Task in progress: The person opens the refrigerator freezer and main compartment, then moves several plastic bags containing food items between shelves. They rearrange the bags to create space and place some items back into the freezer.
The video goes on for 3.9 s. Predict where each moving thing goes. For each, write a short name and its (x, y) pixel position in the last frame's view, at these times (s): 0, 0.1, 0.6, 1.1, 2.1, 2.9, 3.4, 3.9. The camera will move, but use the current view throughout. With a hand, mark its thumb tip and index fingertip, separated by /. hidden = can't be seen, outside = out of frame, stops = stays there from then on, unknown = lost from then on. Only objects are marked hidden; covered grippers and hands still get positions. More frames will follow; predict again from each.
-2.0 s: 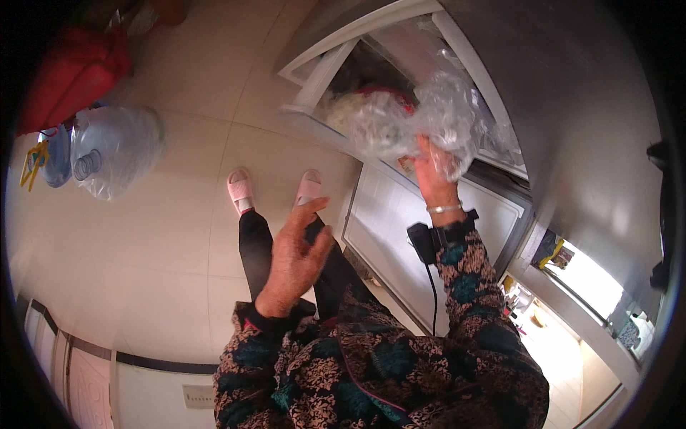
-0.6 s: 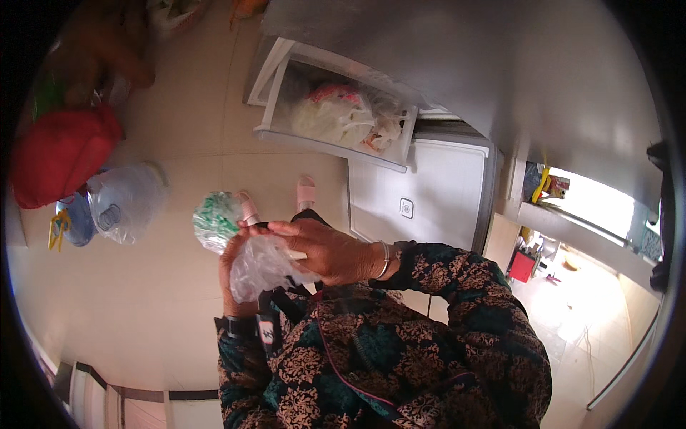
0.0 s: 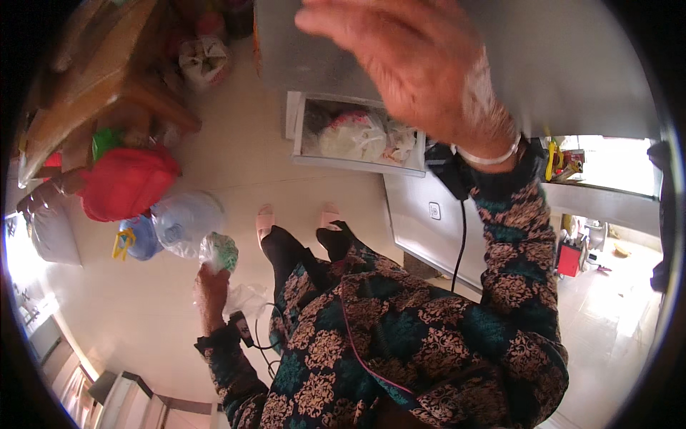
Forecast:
clear food bag with green print: (220, 255) (215, 241) (254, 185) (313, 172) (538, 189) (594, 49) hidden hidden
large gray refrigerator door: (525, 59) (525, 59) (570, 47) (565, 50) (613, 199) stops
left hand: (222, 274)/(218, 272) (220, 263)/(215, 260) (247, 206)/(243, 204) (307, 189)/(291, 178) (524, 168)/(539, 162) outside outside outside
right hand: (364, 60)/(336, 41) outside outside (515, 75)/(520, 49) (530, 243)/(558, 215) (600, 67)/(591, 53) unknown

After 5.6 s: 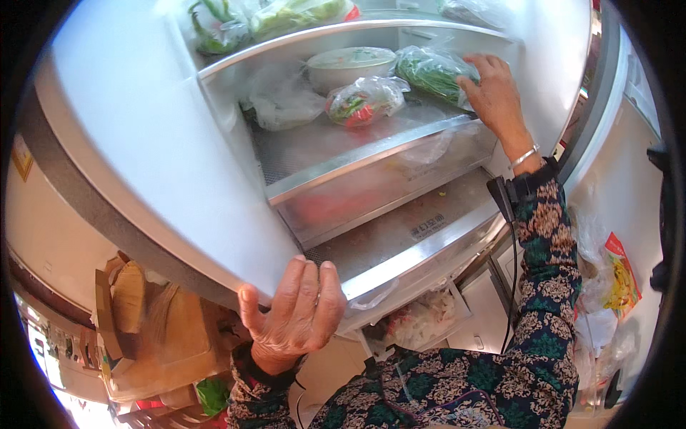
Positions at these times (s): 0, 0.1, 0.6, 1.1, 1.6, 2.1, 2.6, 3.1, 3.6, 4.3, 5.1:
large gray refrigerator door: (624, 204) (624, 204) (624, 204) (624, 204) (624, 204) (624, 204) (624, 204) (624, 204) (624, 204) (566, 205) (561, 221)
clear bag of leafy greens: (285, 102) (285, 102) (299, 100) (332, 113) (312, 148) (350, 74) (349, 89) (349, 89) (349, 89) hidden hidden
left hand: (326, 284)/(325, 271) (329, 284)/(329, 271) (351, 280)/(357, 265) (332, 276)/(336, 263) (332, 277)/(334, 262) (359, 281)/(355, 268) (364, 270)/(372, 258) (375, 212)/(373, 209) (369, 242)/(372, 237) (420, 321)/(417, 318) (397, 335)/(394, 335)
right hand: (458, 74)/(463, 65) (395, 90)/(386, 76) (326, 105)/(327, 108) (381, 80)/(374, 68) (349, 148)/(314, 98) (371, 97)/(356, 78) (459, 91)/(447, 87) (432, 239)/(422, 235) (449, 309)/(444, 305) (593, 274)/(620, 275) (566, 298)/(593, 300)

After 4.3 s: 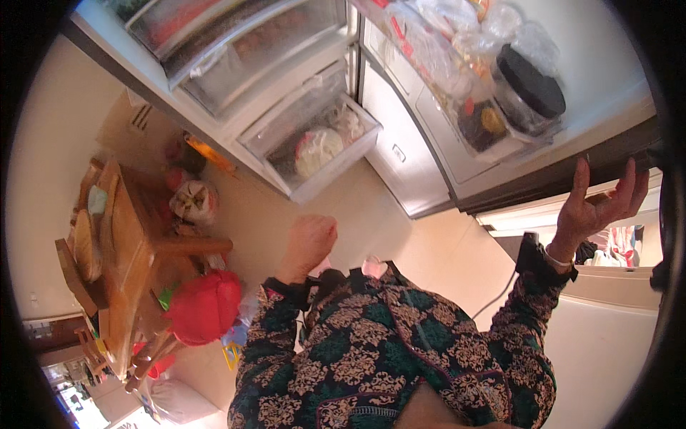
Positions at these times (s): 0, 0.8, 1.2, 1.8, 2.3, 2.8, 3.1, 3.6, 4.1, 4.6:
large gray refrigerator door: (525, 80) (474, 55) (313, 30) (218, 144) (236, 104) (236, 104) (236, 104) hidden hidden hidden
bag of pale cabbage: (318, 151) (318, 151) (318, 151) (318, 151) (318, 151) (318, 151) (320, 188) (331, 156) (327, 163) (275, 220)
translucent freezer drawer: (318, 150) (318, 150) (318, 150) (318, 150) (318, 150) (318, 150) (318, 150) (318, 150) (318, 150) (357, 209)
left hand: (333, 230)/(331, 226) (312, 250)/(309, 251) (294, 265)/(292, 264) (279, 295)/(279, 291) (304, 274)/(304, 268) (313, 249)/(311, 243) (297, 244)/(303, 238) (313, 242)/(318, 236) (322, 253)/(326, 247) (360, 257)/(360, 253)
right hand: (581, 156)/(628, 156) (539, 173)/(593, 169) (350, 198)/(346, 188) (203, 129)/(179, 115) (326, 189)/(317, 181) (308, 190)/(278, 179) (296, 194)/(277, 197) (309, 154)/(305, 150) (320, 150)/(316, 145) (280, 224)/(268, 218)

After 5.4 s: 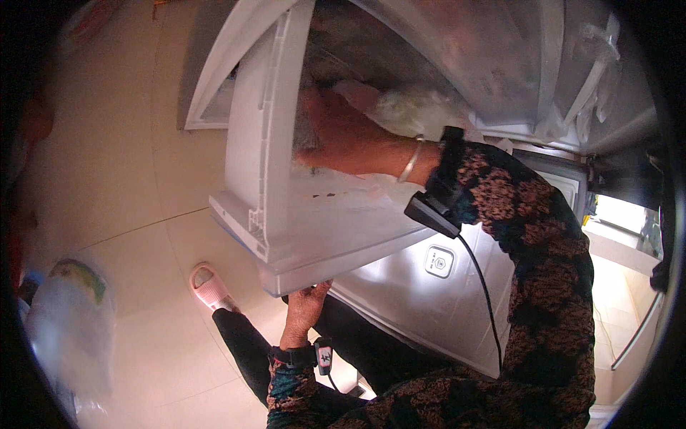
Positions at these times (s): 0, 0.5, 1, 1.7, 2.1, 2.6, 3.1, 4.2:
bag of pale cabbage: (418, 113) (418, 113) (418, 113) (418, 113) (418, 113) (418, 113) (418, 113) (409, 147)
knotted bag of dark frozen vegetables: (359, 56) (340, 47) (343, 51) (330, 73) (321, 85) (330, 82) (356, 64) (318, 71)
translucent freezer drawer: (343, 182) (337, 186) (335, 187) (327, 185) (330, 189) (331, 196) (332, 198) (322, 202)
left hand: (326, 275)/(324, 265) (329, 282)/(324, 273) (331, 287)/(326, 278) (339, 276)/(339, 269) (334, 276)/(329, 265) (327, 280)/(322, 270) (323, 279)/(316, 269) (337, 282)/(330, 273)
right hand: (309, 154)/(311, 105) (348, 61)/(357, 18) (373, 95)/(383, 42) (353, 114)/(371, 54) (367, 130)/(368, 75) (337, 115)/(318, 44) (361, 113)/(385, 39) (437, 175)/(440, 108)

